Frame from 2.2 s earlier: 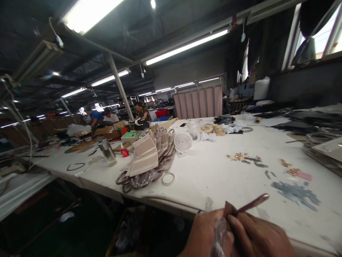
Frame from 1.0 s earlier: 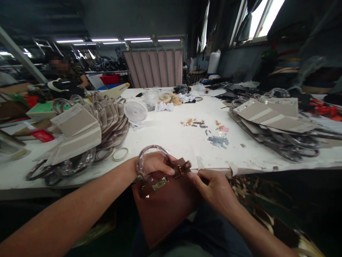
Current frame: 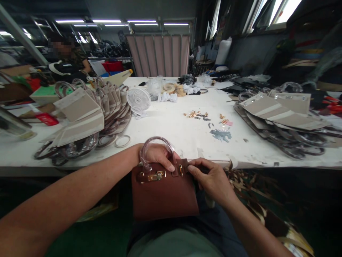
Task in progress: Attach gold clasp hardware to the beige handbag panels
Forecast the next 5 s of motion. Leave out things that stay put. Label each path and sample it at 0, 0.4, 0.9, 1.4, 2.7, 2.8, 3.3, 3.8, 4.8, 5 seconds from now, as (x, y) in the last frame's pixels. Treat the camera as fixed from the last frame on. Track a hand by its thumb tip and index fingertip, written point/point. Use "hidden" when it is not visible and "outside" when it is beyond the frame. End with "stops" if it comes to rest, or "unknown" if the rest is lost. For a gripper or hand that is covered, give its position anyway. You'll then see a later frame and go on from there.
brown and beige handbag panel with handles: (165, 191) (167, 191) (184, 180) (190, 174) (190, 165) (193, 178) (195, 171) (195, 140) (206, 170) (208, 169)
small hand tool with metal tip: (209, 201) hidden hidden hidden hidden hidden (258, 164) (219, 147) (195, 137) (194, 143)
left hand: (177, 173)/(180, 174) (182, 173)/(187, 171) (159, 155)/(170, 151) (176, 151)/(181, 152) (186, 170)/(185, 146) (191, 180)/(190, 148) (165, 167)/(164, 145) (159, 178)/(165, 155) (182, 163)/(184, 166) (183, 162)/(185, 166)
right hand: (190, 167)/(189, 168) (186, 171)/(188, 174) (200, 160)/(204, 168) (207, 159)/(210, 166) (182, 173)/(187, 150) (193, 164)/(194, 152) (214, 154)/(210, 151) (198, 121)/(195, 122) (187, 138)/(188, 140) (189, 136)/(190, 141)

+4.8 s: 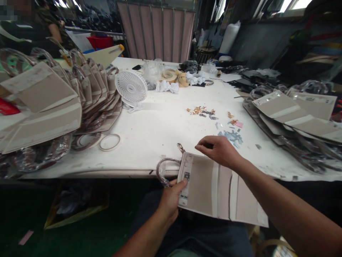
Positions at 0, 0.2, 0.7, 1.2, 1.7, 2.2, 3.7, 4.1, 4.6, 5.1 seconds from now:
brown and beige handbag panel with handles: (222, 191) (224, 190) (222, 188) (226, 188) (224, 194) (219, 196) (205, 202) (222, 187) (222, 188) (221, 184)
small hand tool with metal tip: (208, 146) (213, 160) (209, 167) (193, 169) (187, 171) (193, 173) (200, 168) (196, 167) (193, 165) (191, 165)
left hand: (189, 179)/(189, 180) (191, 178)/(191, 180) (192, 178)/(192, 180) (192, 180)/(192, 181) (191, 183)/(191, 183) (192, 182)/(192, 181) (192, 185)/(186, 164) (188, 181)/(188, 160) (183, 175)/(185, 157) (182, 173)/(185, 156)
right hand: (197, 147)/(198, 149) (206, 150)/(206, 155) (228, 147)/(227, 163) (188, 153)/(193, 171) (176, 159)/(188, 176) (195, 161)/(199, 180) (194, 167)/(194, 165) (193, 163)/(191, 162) stops

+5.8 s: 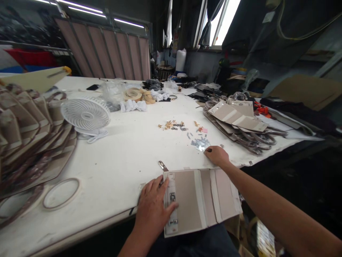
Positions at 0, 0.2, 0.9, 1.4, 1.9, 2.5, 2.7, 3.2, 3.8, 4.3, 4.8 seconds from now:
brown and beige handbag panel with handles: (202, 200) (202, 200) (201, 203) (200, 202) (202, 205) (203, 200) (204, 199) (203, 199) (202, 208) (200, 205) (201, 207)
small hand tool with metal tip: (209, 151) (208, 150) (178, 174) (178, 175) (178, 178) (194, 165) (189, 171) (180, 164) (171, 163) (163, 168) (174, 169)
small silver backing plate: (204, 151) (201, 151) (169, 182) (170, 181) (170, 180) (172, 180) (173, 180) (173, 179) (173, 182) stops
left hand: (171, 202)/(167, 179) (173, 204)/(168, 180) (175, 204)/(168, 179) (176, 205)/(168, 180) (167, 178)/(167, 178) (171, 176)/(168, 181) stops
right hand: (206, 153)/(206, 153) (203, 153)/(202, 155) (176, 180)/(172, 182) (175, 179)/(173, 180) (176, 180)/(175, 180) (181, 158)/(183, 166) (193, 150)/(197, 163) (177, 152)/(184, 166) (158, 160)/(168, 172) (150, 168)/(161, 178) (166, 162)/(175, 174)

